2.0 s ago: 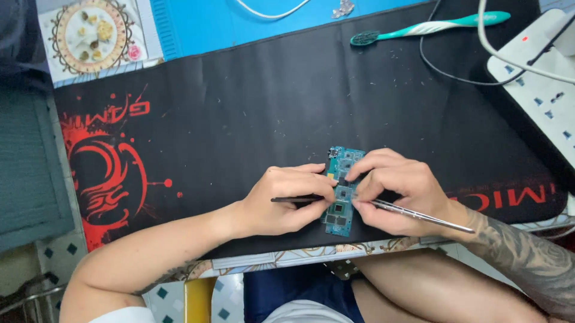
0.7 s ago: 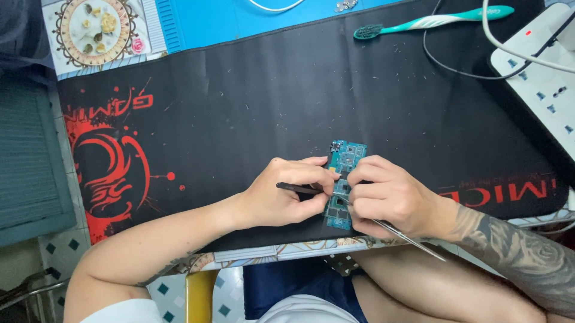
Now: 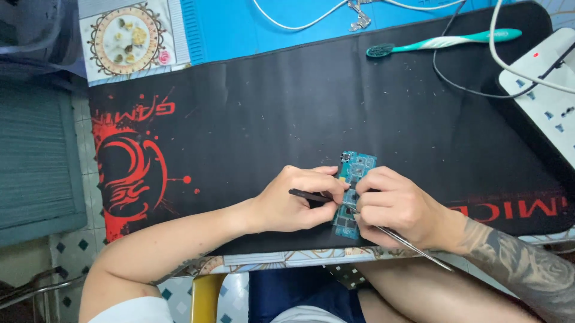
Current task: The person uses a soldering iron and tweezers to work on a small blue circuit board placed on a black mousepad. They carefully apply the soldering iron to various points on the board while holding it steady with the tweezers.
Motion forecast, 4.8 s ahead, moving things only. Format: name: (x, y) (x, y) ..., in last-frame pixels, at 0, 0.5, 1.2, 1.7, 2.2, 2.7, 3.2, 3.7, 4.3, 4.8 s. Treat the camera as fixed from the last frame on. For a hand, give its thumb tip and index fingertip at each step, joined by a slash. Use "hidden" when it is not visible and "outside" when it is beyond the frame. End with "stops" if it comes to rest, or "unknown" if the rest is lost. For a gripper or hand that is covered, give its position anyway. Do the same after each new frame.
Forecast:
silver metal scalpel: (409, 244) (411, 245) (417, 247) (417, 251) (416, 251) (412, 249) (418, 250) stops
right hand: (355, 217)/(378, 223) (356, 215)/(378, 225) (355, 220)/(378, 227) (356, 222)/(380, 227) (357, 217)/(377, 228) (355, 216)/(376, 228) (361, 215)/(380, 227) (363, 215)/(380, 228) stops

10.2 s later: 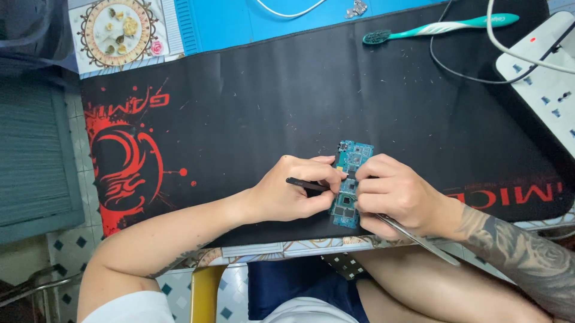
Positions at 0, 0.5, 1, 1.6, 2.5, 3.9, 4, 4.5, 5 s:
black tweezers: (307, 185) (308, 184) (308, 185) (314, 198) stops
silver metal scalpel: (412, 236) (414, 236) (420, 235) (418, 238) (415, 244) (418, 243) (414, 246) (414, 251) (417, 245)
left hand: (335, 190)/(339, 192) (335, 191)/(338, 194) (335, 192)/(339, 194) (339, 201)/(341, 206) stops
right hand: (361, 200)/(371, 213) (363, 200)/(375, 216) (368, 201)/(378, 216) (359, 205)/(382, 216) (355, 209)/(381, 217) (357, 210)/(380, 220) (356, 207)/(379, 218) (352, 213)/(375, 219) (356, 212)/(380, 223)

